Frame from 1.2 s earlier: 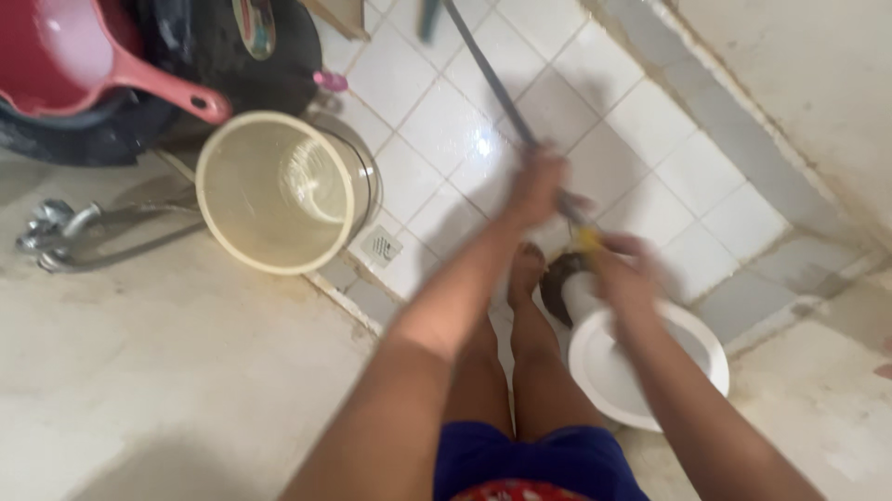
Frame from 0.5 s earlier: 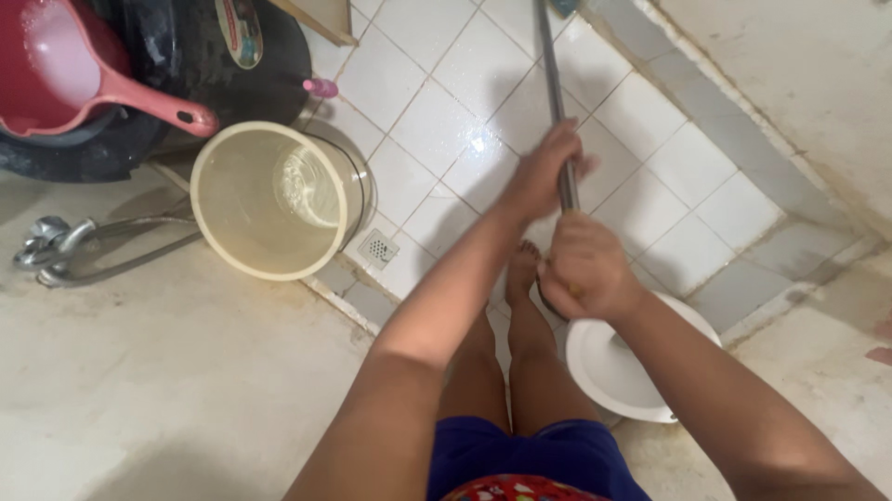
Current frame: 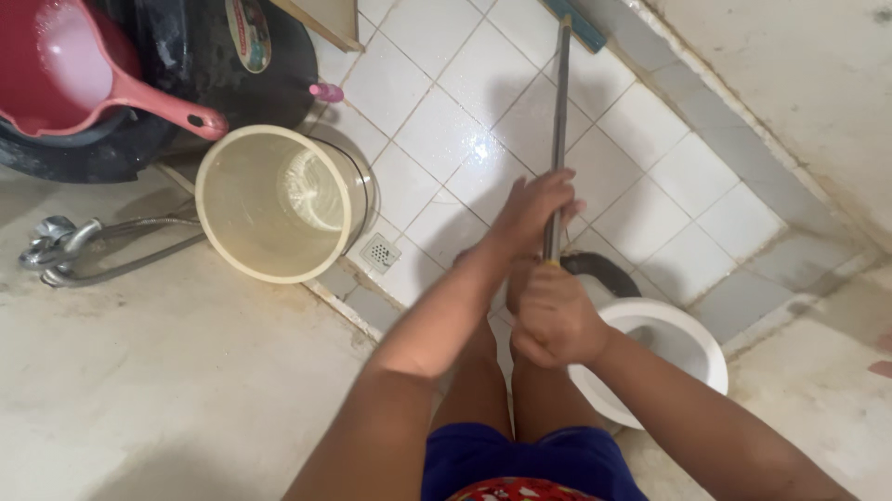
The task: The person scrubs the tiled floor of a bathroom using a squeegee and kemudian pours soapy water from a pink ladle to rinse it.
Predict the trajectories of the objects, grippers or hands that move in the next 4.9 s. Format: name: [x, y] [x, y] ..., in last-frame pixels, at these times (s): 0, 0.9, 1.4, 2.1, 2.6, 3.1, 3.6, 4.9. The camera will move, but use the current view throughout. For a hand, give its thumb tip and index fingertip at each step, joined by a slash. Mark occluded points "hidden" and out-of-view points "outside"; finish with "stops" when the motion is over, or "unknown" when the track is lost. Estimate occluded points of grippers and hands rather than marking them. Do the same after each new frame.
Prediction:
long-handled teal floor scrubber: [559, 139] [538, 164] [539, 174] [553, 178] [594, 194] [596, 213] [545, 218] [443, 234]
left hand: [582, 202]/[565, 207] [560, 226]/[542, 240] [556, 232]/[543, 241] [569, 251]/[562, 255] [593, 280]/[594, 276] [584, 303]/[593, 297] [550, 290]/[564, 280] [501, 278]/[493, 283]
right hand: [517, 326]/[537, 328] [513, 367]/[546, 372] [512, 368]/[542, 371] [540, 401]/[553, 394] [583, 411]/[619, 425] [599, 447]/[639, 460] [572, 438]/[606, 441] [508, 435]/[525, 427]

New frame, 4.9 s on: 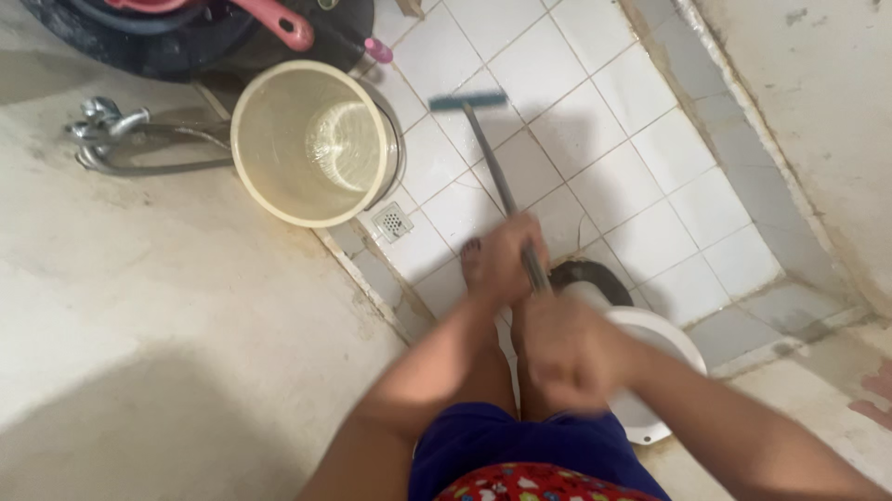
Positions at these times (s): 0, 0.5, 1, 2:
long-handled teal floor scrubber: [505, 192] [496, 210] [578, 176] [609, 163]
left hand: [540, 252]/[533, 255] [531, 277]/[515, 279] [586, 253]/[586, 248] [608, 233]/[599, 234]
right hand: [542, 383]/[560, 378] [528, 419]/[545, 410] [572, 370]/[599, 372] [576, 354]/[604, 355]

